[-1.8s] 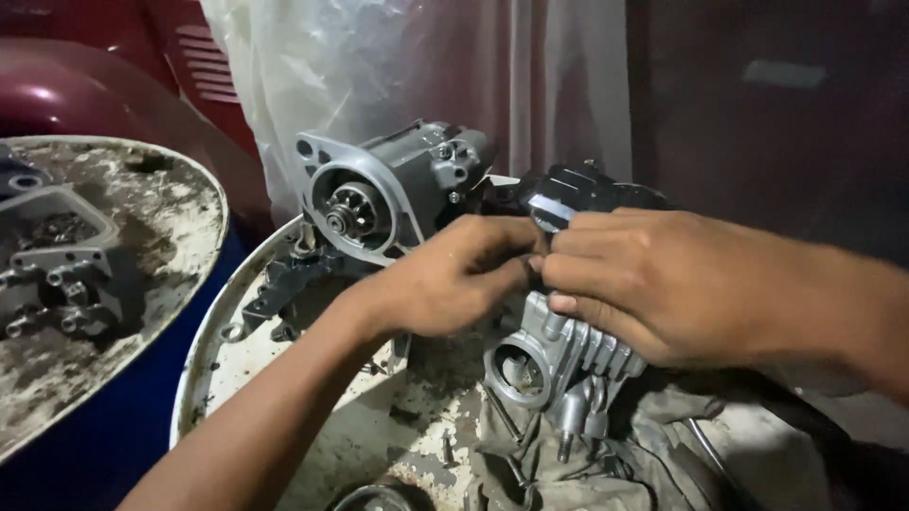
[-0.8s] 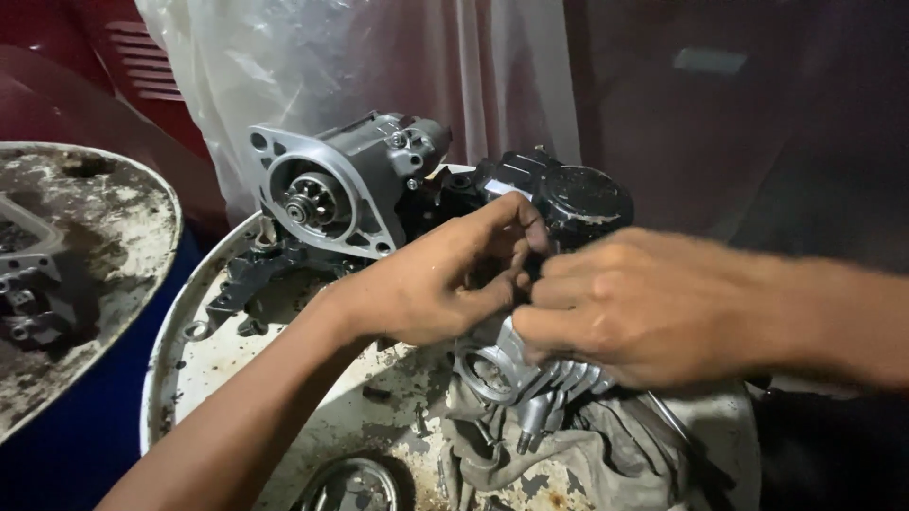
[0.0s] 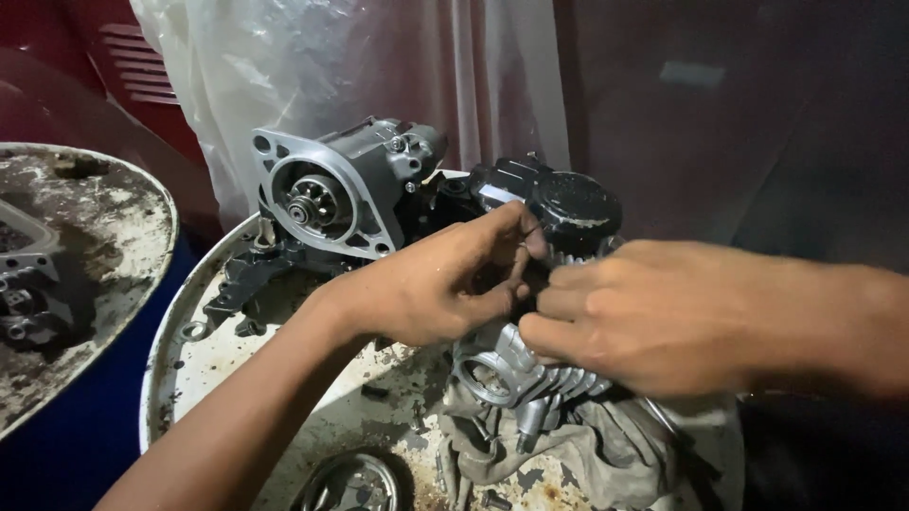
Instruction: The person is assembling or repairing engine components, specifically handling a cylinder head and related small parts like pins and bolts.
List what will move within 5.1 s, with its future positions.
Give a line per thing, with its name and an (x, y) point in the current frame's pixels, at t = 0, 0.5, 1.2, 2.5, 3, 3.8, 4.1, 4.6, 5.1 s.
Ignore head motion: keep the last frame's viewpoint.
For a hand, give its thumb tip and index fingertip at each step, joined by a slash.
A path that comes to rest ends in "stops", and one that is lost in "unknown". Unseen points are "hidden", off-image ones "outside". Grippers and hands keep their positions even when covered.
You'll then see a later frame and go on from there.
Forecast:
silver finned cylinder head: (537, 334) (534, 337) (523, 306) (534, 309) (532, 316) (531, 313) (542, 313) (558, 316) (569, 316)
left hand: (522, 300)/(540, 271) (515, 307)/(541, 276) (477, 268)/(492, 267) (484, 308)/(485, 293) (483, 312)/(486, 304) (487, 315)/(479, 308) (550, 317)/(493, 329) (564, 323)/(541, 322) (572, 314)/(577, 307)
right hand: (586, 336)/(580, 345) (528, 371)/(565, 366) (533, 162)/(537, 205) (524, 237)/(538, 243) (524, 239)/(536, 239) (521, 242)/(543, 250) (522, 244)/(545, 246) (530, 238)/(544, 240) (530, 232)/(549, 240)

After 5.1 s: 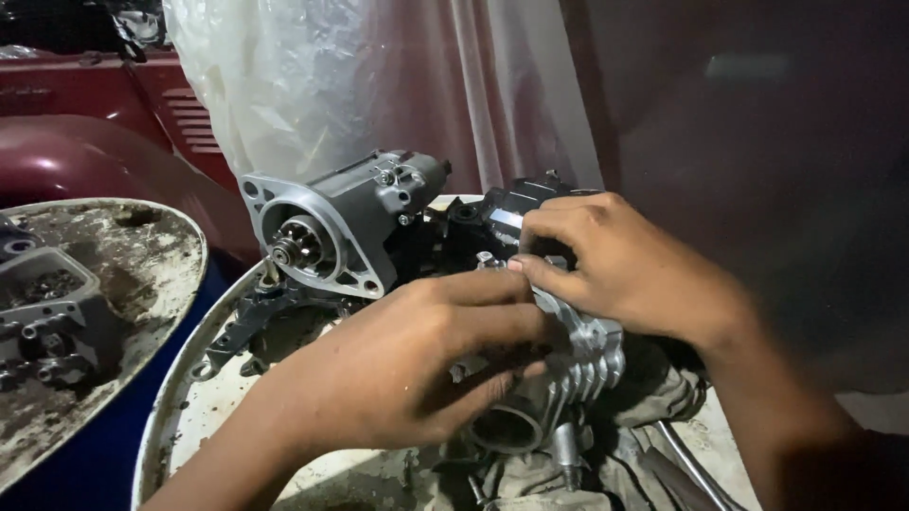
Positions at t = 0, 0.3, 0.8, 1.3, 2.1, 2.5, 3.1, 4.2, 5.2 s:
silver finned cylinder head: (547, 366) (534, 354) (495, 351) (489, 349) (481, 351) (484, 346) (490, 347) (485, 348) (478, 345)
left hand: (527, 372)/(539, 362) (488, 351)/(526, 317) (479, 322)/(451, 335) (473, 313)/(436, 346) (458, 330)/(413, 357) (446, 321)/(441, 331) (448, 327)/(446, 344) (470, 327)/(420, 334) (473, 316)/(436, 343)
right hand: (513, 264)/(538, 271) (511, 250)/(549, 272) (497, 245)/(529, 275) (498, 246)/(526, 275) (495, 246)/(541, 274) (496, 249)/(535, 279) (504, 255)/(543, 281) (499, 262)/(552, 284) (497, 258)/(540, 277)

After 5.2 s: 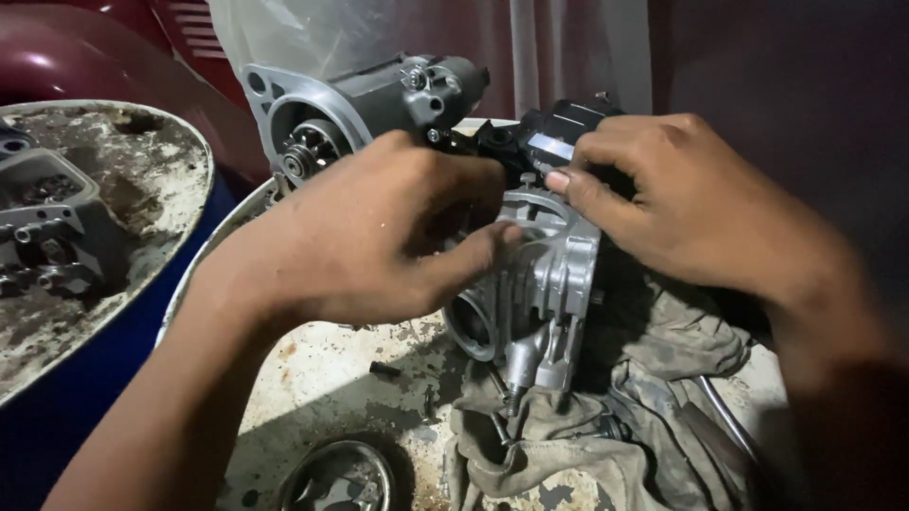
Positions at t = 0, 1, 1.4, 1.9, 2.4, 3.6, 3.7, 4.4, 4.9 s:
silver finned cylinder head: (525, 280) (526, 283) (527, 281) (526, 282) (548, 299) (556, 303) (561, 303) (560, 302) (580, 300)
left hand: (530, 245)/(481, 274) (487, 245)/(481, 269) (516, 232)/(462, 273) (508, 227)/(480, 267) (551, 277)/(465, 294) (546, 278)/(478, 294) (567, 295)/(493, 306) (551, 278)/(527, 277) (549, 282)/(564, 252)
right hand: (553, 182)/(600, 208) (553, 187)/(596, 209) (556, 184)/(586, 202) (555, 187)/(587, 204) (560, 218)/(584, 212) (556, 207)/(581, 210) (553, 209)/(575, 210) (567, 208)/(579, 210) (580, 206)/(584, 209)

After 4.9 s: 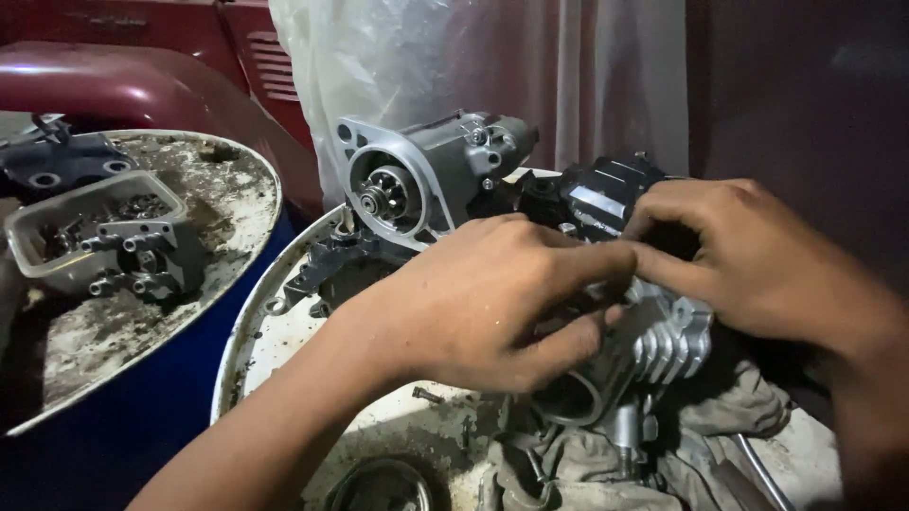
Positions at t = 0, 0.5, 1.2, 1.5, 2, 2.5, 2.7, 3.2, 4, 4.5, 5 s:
silver finned cylinder head: (628, 343) (621, 345) (619, 351) (613, 344) (604, 334) (586, 348) (580, 353) (578, 349) (584, 348) (572, 339) (566, 339)
left hand: (609, 324)/(620, 298) (645, 320)/(602, 304) (609, 328)/(625, 293) (628, 307)/(597, 300) (585, 311)/(590, 277) (622, 344)/(552, 316) (594, 343)/(611, 334) (584, 350)/(553, 339) (556, 323)/(520, 338) (570, 323)/(572, 321) (530, 316)/(528, 331)
right hand: (627, 257)/(630, 260) (638, 260)/(631, 256) (637, 261)/(632, 260) (633, 259)/(635, 260) (618, 246)/(621, 254) (613, 250)/(620, 251) (605, 255)/(609, 251) (600, 253)/(606, 249) (597, 251)/(616, 255) (591, 244)/(610, 256) (583, 249)/(603, 261)

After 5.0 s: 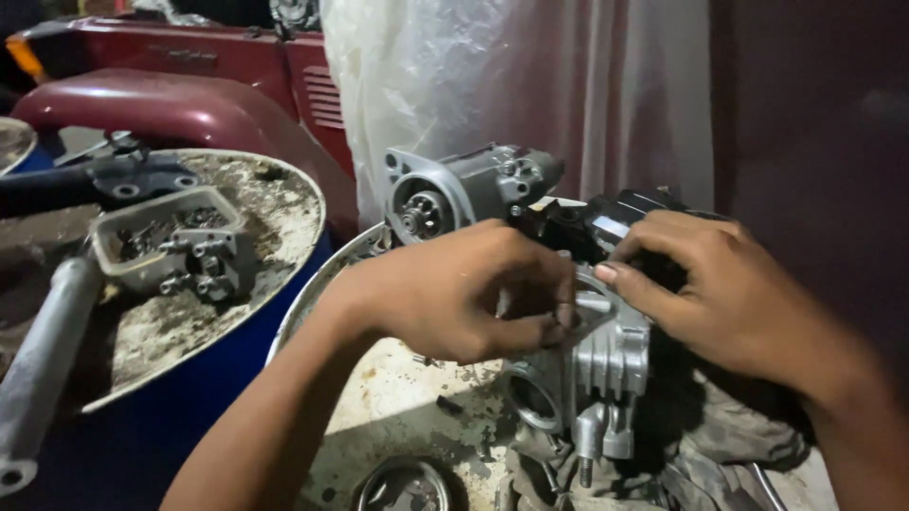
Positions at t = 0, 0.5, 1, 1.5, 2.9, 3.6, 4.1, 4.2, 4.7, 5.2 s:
silver finned cylinder head: (582, 358) (578, 353) (586, 354) (587, 353) (593, 360) (598, 356) (598, 357) (599, 352) (593, 343) (593, 343)
grey metal rocker arm assembly: (207, 264) (207, 264) (207, 264) (207, 264) (207, 264) (207, 264) (207, 264) (207, 264) (207, 264) (192, 274)
left hand: (550, 332)/(547, 345) (600, 328)/(542, 341) (584, 310)/(578, 334) (594, 304)/(589, 323) (612, 301)/(563, 307) (610, 287)/(560, 303) (560, 327)/(549, 342) (545, 326)/(551, 347) (347, 135)/(354, 126) (247, 266)/(167, 261)
right hand: (602, 276)/(621, 289) (612, 274)/(620, 284) (616, 275)/(634, 287) (622, 272)/(637, 288) (625, 276)/(638, 286) (624, 276)/(628, 284) (619, 276)/(632, 284) (621, 277)/(629, 281) (618, 279)/(629, 278) (615, 270)/(615, 259)

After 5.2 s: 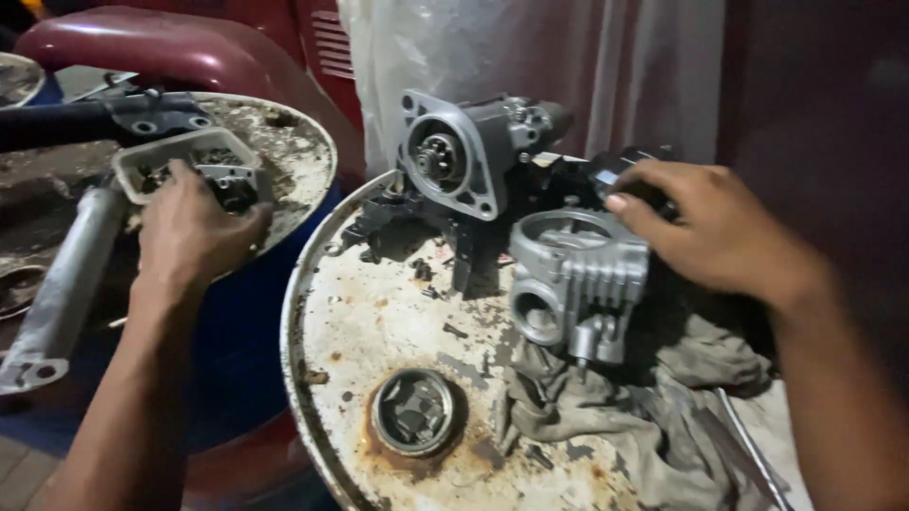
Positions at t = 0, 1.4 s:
grey metal rocker arm assembly: (227, 196) (585, 401)
left hand: (277, 192)/(203, 184) (589, 476)/(575, 325)
right hand: (613, 203)/(614, 197) (661, 205)/(638, 205)

